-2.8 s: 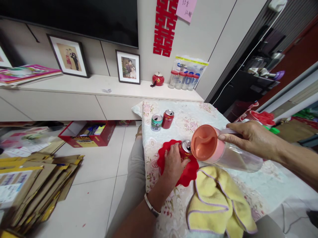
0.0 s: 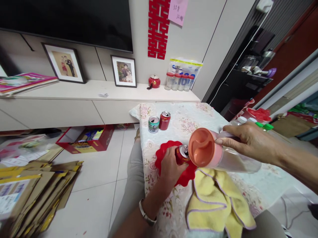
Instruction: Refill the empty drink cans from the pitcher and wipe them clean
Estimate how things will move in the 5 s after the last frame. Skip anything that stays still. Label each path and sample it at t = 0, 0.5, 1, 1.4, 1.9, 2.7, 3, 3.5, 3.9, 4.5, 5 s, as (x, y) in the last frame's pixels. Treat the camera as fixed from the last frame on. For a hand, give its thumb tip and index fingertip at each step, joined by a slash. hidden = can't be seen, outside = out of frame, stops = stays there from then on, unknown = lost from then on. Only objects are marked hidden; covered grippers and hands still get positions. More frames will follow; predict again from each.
clear pitcher with orange lid: (224, 153) (220, 154) (220, 155) (220, 154) (219, 147) (220, 137) (216, 139) (218, 142) stops
yellow cloth with purple trim: (218, 202) (218, 202) (218, 202) (218, 202) (218, 202) (218, 202) (218, 202) (218, 202) (216, 201) (222, 202) (209, 201)
left hand: (186, 163)/(180, 149) (185, 164)/(180, 151) (185, 164)/(179, 150) (186, 164)/(179, 150) (184, 165)/(178, 149) (183, 164)/(178, 149) (184, 164)/(177, 149) (184, 164)/(177, 149) (185, 165)/(176, 146) (188, 167)/(182, 146) (186, 169)/(182, 151)
right hand: (215, 141)/(232, 145) (212, 144)/(227, 147) (212, 144)/(230, 148) (213, 143)/(230, 147) (232, 131)/(245, 142) (246, 127)/(249, 138) (240, 133)/(242, 144) (244, 144)/(236, 144) (224, 186)/(225, 178) (224, 183)/(223, 179) (193, 163)/(190, 167)

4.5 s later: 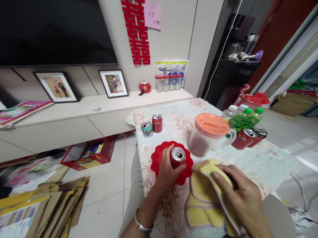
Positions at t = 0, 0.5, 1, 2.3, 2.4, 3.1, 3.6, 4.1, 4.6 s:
red drink can with yellow lettering: (177, 158) (177, 160) (177, 159) (180, 163) (181, 164) (177, 162) (179, 159) (173, 150) (170, 144)
yellow cloth with purple trim: (210, 195) (199, 196) (199, 195) (199, 189) (199, 191) (198, 189) (200, 193) (198, 180) (198, 177)
left hand: (183, 165)/(175, 145) (181, 168)/(176, 150) (182, 167)/(176, 150) (191, 171)/(180, 150) (190, 172)/(181, 151) (185, 166)/(175, 151) (193, 167)/(179, 149) (185, 154)/(173, 141) (179, 144)/(168, 137)
right hand: (215, 175)/(214, 172) (184, 160)/(183, 164) (183, 149)/(182, 153) (200, 158)/(197, 155) (196, 156)/(193, 154) (188, 165)/(184, 165) (192, 152)/(187, 152) (183, 141)/(179, 139) (181, 147)/(178, 141)

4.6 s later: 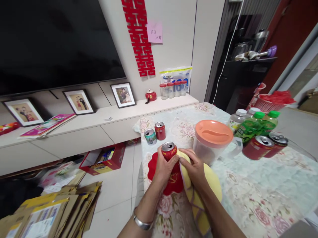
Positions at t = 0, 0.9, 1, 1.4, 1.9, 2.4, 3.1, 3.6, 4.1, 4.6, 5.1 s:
red drink can with yellow lettering: (170, 153) (172, 150) (171, 147) (170, 148) (178, 160) (165, 156) (164, 158) (167, 158) (170, 159) (178, 165) (176, 161)
yellow cloth with purple trim: (199, 192) (202, 191) (202, 191) (203, 189) (202, 191) (203, 190) (203, 189) (209, 204) (210, 197) (210, 191) (210, 192)
left hand: (179, 153)/(168, 146) (180, 149)/(170, 140) (179, 146)/(168, 139) (179, 147)/(167, 140) (183, 164)/(173, 147) (171, 158)/(158, 146) (169, 160)/(157, 149) (172, 159)/(160, 149) (177, 163)/(161, 148) (188, 172)/(176, 153) (187, 165)/(175, 154)
right hand: (181, 157)/(179, 150) (186, 151)/(180, 152) (186, 151)/(180, 153) (182, 158)/(180, 149) (189, 152)/(183, 156) (188, 154)/(183, 154) (188, 155)/(185, 152) (196, 175)/(191, 177) unknown

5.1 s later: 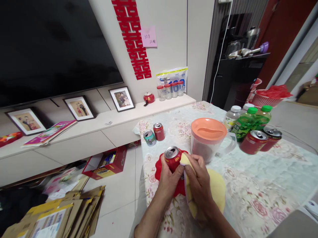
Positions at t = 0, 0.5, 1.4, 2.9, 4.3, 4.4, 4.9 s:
red drink can with yellow lettering: (173, 159) (172, 160) (172, 162) hidden (171, 163) (171, 164) (167, 161)
left hand: (183, 162)/(172, 153) (181, 163)/(166, 150) (175, 164)/(168, 152) unknown
right hand: (187, 165)/(183, 153) (186, 161)/(180, 153) (186, 167)/(182, 153) (185, 172)/(177, 166) (185, 169)/(180, 161) (186, 171)/(180, 163) (185, 168)/(182, 167)

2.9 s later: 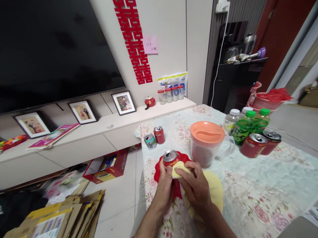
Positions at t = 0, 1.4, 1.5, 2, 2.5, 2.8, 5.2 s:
yellow cloth with purple trim: (203, 190) (202, 191) (202, 192) (203, 195) (201, 194) (199, 194) (192, 192)
right hand: (183, 175)/(176, 169) (184, 172)/(179, 164) (185, 173)/(179, 166) (185, 171)/(182, 170) (186, 170)/(181, 165) (184, 175)/(179, 174) (188, 180)/(186, 173)

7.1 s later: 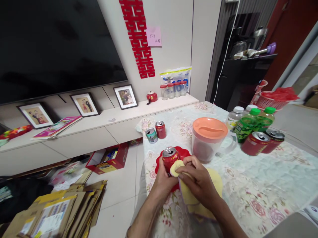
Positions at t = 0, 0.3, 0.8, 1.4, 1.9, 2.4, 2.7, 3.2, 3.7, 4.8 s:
red drink can with yellow lettering: (171, 161) (170, 161) (172, 162) (179, 168) (173, 163) (173, 161) (172, 159) (173, 158) (169, 157) (177, 163)
left hand: (187, 175)/(171, 155) (180, 174)/(171, 155) (184, 175)/(171, 156) (193, 183)/(178, 156) (189, 178)/(171, 152) (181, 167)/(169, 150) (181, 165)/(164, 149) (181, 163)/(164, 150) (177, 159)/(165, 153) (184, 171)/(178, 152)
right hand: (182, 173)/(176, 171) (187, 169)/(183, 171) (184, 168)/(181, 166) (192, 161)/(188, 156) (182, 172)/(176, 169) (185, 162)/(180, 152) (186, 160)/(176, 156) (182, 166)/(177, 166) (178, 169)/(182, 173) (190, 157)/(179, 159)

